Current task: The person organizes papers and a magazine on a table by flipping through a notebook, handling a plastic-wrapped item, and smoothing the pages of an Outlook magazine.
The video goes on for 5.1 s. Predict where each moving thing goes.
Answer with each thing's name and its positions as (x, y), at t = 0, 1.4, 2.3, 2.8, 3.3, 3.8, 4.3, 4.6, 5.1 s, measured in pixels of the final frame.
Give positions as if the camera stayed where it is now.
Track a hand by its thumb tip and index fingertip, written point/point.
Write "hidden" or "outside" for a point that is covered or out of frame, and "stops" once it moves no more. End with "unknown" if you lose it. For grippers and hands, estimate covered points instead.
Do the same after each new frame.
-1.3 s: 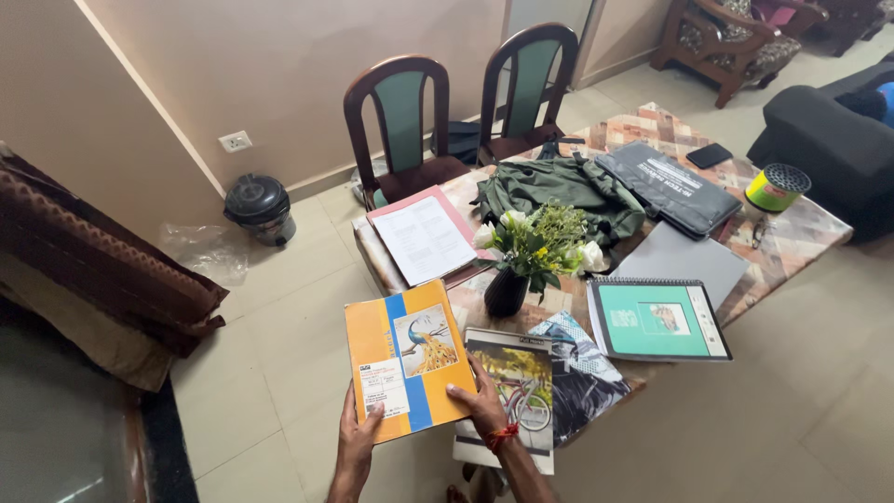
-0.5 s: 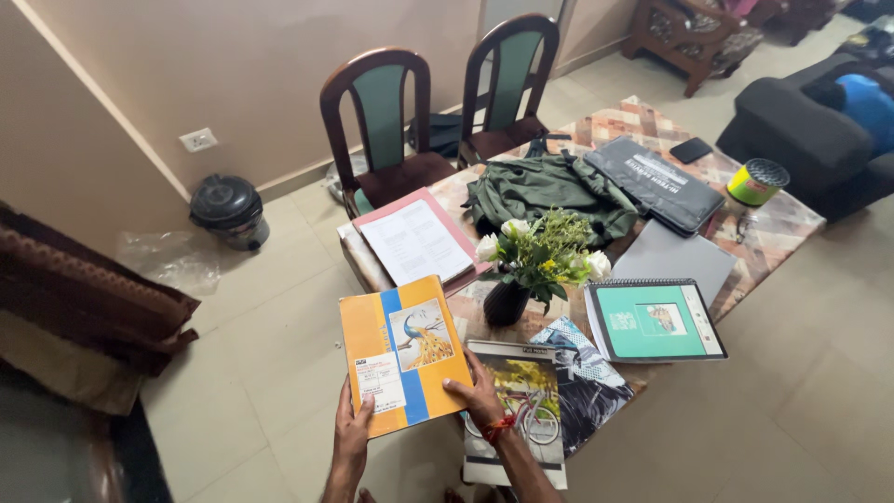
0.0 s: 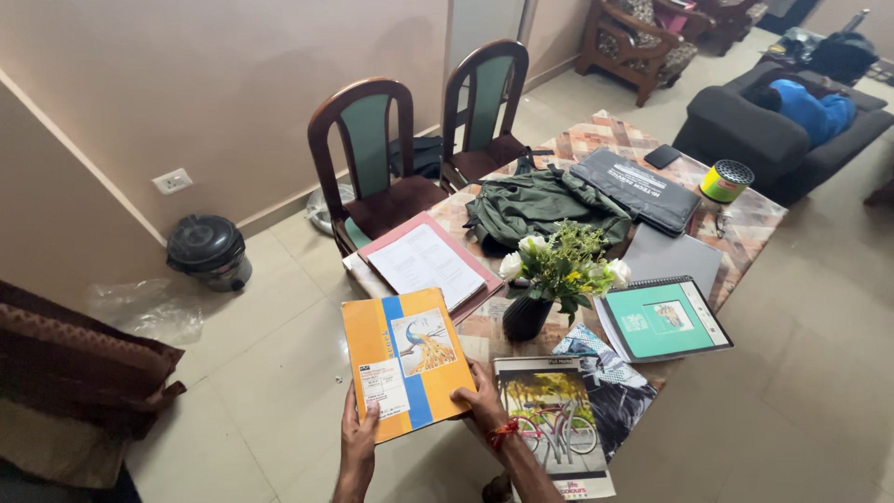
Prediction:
orange peacock-cover notebook: (408, 363) (391, 305) (404, 279) (411, 274) (416, 272) stops
left hand: (376, 401)/(361, 378) (358, 337)/(348, 316) (377, 311)/(366, 294) (386, 308)/(378, 293) (398, 309)/(389, 293) (411, 304)/(397, 289) (412, 304)/(402, 291) (417, 307)/(404, 289) (411, 324)/(406, 288)
right hand: (455, 393)/(460, 357) (429, 337)/(437, 309) (445, 297)/(451, 276) (450, 288)/(456, 270) (453, 275)/(459, 260) (454, 268)/(461, 252) (455, 269)/(466, 259) (446, 278)/(459, 260) (427, 296)/(442, 257)

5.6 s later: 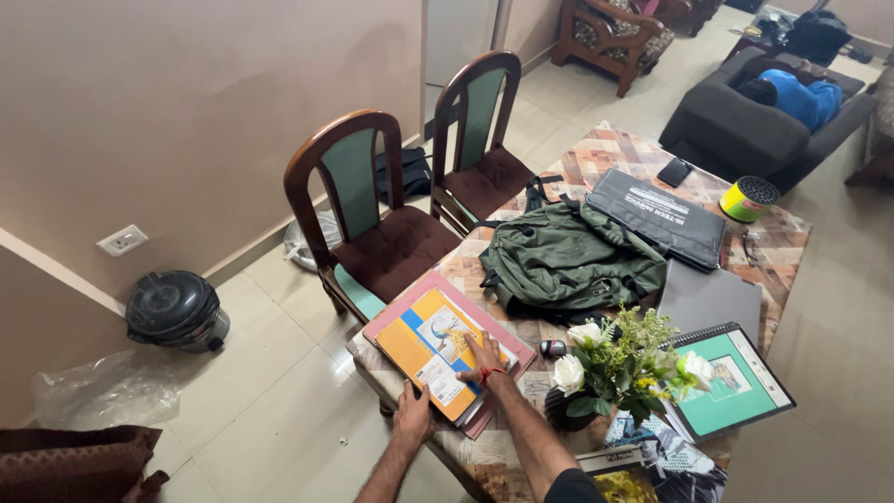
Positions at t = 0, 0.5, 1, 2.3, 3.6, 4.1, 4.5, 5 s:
left hand: (431, 419)/(427, 376) (429, 416)/(426, 379) (426, 411)/(425, 380) (429, 383)/(423, 404) (427, 420)/(424, 385) (411, 435)/(395, 391) (396, 442)/(372, 405) (397, 444)/(367, 414)
right hand: (452, 382)/(462, 328) (454, 383)/(464, 329) (452, 385)/(461, 329) (453, 386)/(463, 333) (453, 383)/(467, 337) (458, 390)/(478, 363) (464, 403)/(478, 377) (474, 419)/(486, 386)

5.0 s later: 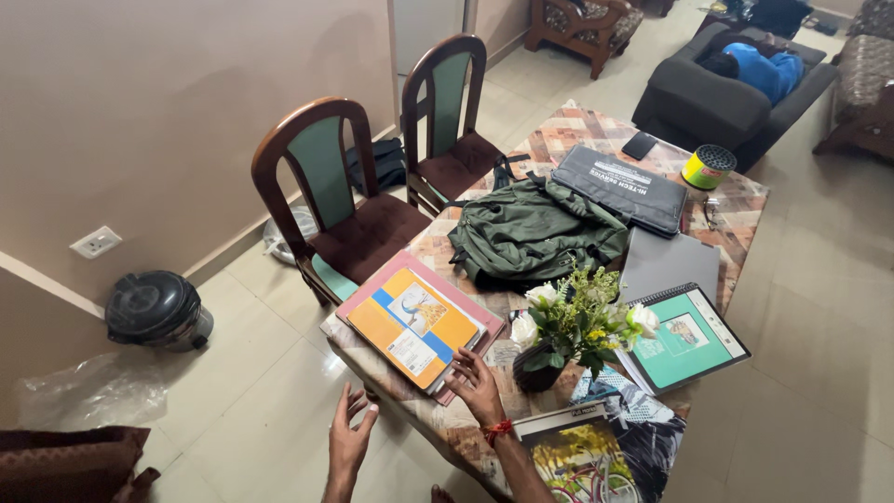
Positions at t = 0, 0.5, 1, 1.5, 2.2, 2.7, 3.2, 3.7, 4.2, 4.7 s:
left hand: (376, 407)/(347, 382) (380, 426)/(358, 402) (399, 470)/(379, 439) (429, 496)/(412, 463) outside/(449, 475) outside/(492, 475) outside/(501, 487) outside/(514, 499) outside outside
right hand: (446, 379)/(458, 350) (459, 399)/(471, 368) (480, 440)/(492, 403) (512, 487)/(524, 446) (555, 489)/(562, 453) (587, 479)/(589, 446) (597, 482)/(595, 449) outside/(613, 475) outside/(626, 492) outside/(621, 487)

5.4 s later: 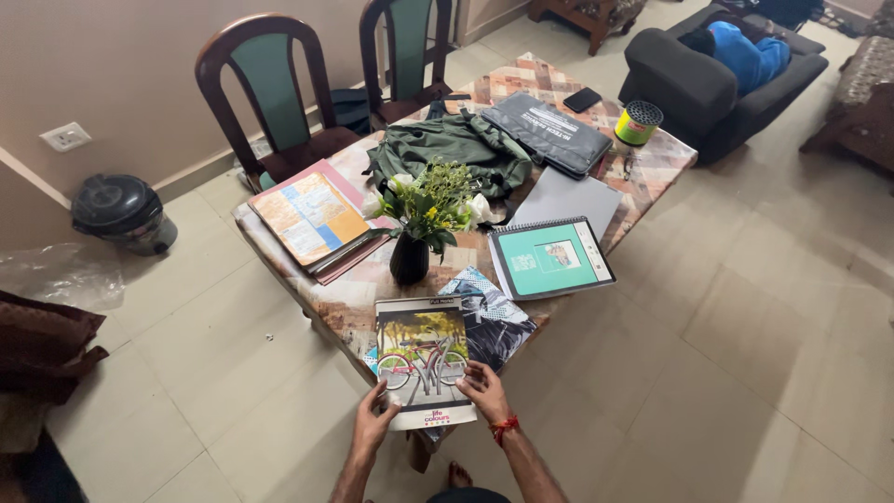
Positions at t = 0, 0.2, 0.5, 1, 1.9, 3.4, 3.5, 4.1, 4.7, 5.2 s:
left hand: (402, 402)/(387, 374) (404, 403)/(388, 376) (405, 403)/(388, 376) (403, 413)/(381, 382) (396, 423)/(386, 391) (391, 418)/(386, 396) (391, 416)/(385, 395) (395, 419)/(390, 394) (402, 410)/(400, 403) (401, 414)/(397, 397)
right hand: (455, 378)/(465, 357) (453, 380)/(463, 359) (448, 385)/(459, 364) (444, 395)/(456, 366) (454, 403)/(457, 377) (456, 400)/(470, 377) (457, 399)/(470, 378) (461, 399)/(472, 383) (467, 396)/(471, 375) (474, 399)/(475, 377)

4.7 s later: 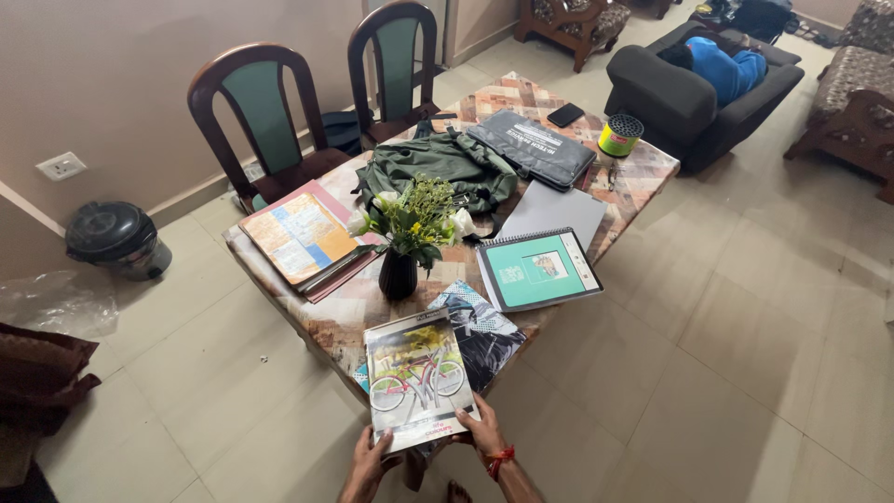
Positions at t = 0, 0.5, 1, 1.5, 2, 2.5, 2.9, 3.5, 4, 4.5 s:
bicycle-cover notebook: (418, 377) (419, 373) (411, 370) (406, 372) (407, 367) (408, 368) (404, 368) (395, 369) (389, 372) (369, 376)
left hand: (391, 423)/(391, 416) (391, 426)/(387, 410) (380, 426)/(375, 407) (376, 429)/(372, 412) (378, 426)/(374, 409) (384, 429)/(376, 408) (381, 429)/(372, 408) (372, 432)/(363, 412) (364, 434)/(356, 413) (343, 441)/(336, 417)
right hand: (457, 407)/(461, 386) (463, 409)/(464, 387) (455, 399)/(452, 390) (448, 402)/(448, 384) (449, 404)/(454, 378) (448, 406)/(450, 382) (445, 404)/(446, 379) (435, 408)/(439, 380) (429, 408)/(434, 381) (407, 413)/(415, 385)

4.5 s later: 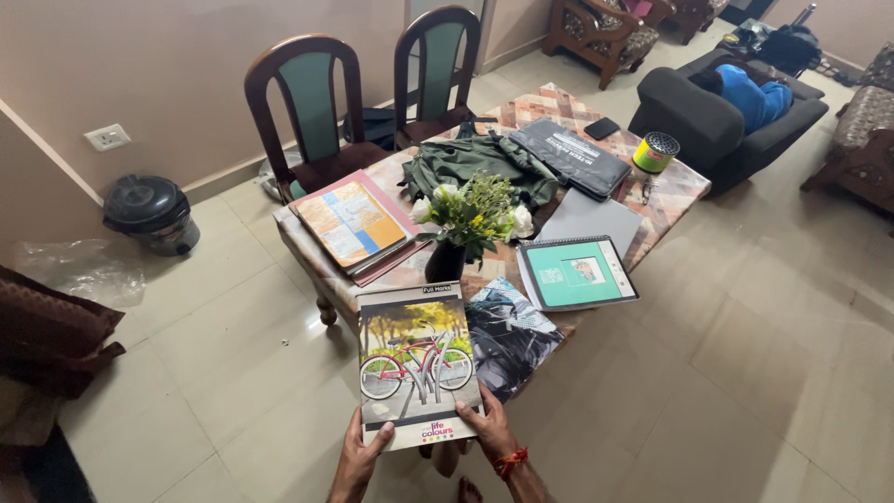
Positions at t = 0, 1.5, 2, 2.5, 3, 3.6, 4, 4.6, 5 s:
bicycle-cover notebook: (418, 363) (376, 339) (379, 312) (375, 289) (375, 288) (369, 288) (367, 283) (369, 279) (368, 272)
left hand: (391, 424)/(382, 401) (350, 397)/(343, 377) (358, 368)/(351, 353) (357, 340)/(346, 326) (359, 339)/(349, 326) (353, 339)/(344, 327) (350, 335)/(340, 324) (352, 329)/(344, 319) (353, 320)/(343, 311)
right hand: (457, 402)/(461, 376) (418, 375)/(423, 352) (422, 343)/(421, 327) (416, 314)/(417, 298) (418, 314)/(421, 295) (411, 312)/(414, 297) (409, 307)/(408, 293) (410, 302)/(411, 287) (409, 295)/(412, 282)

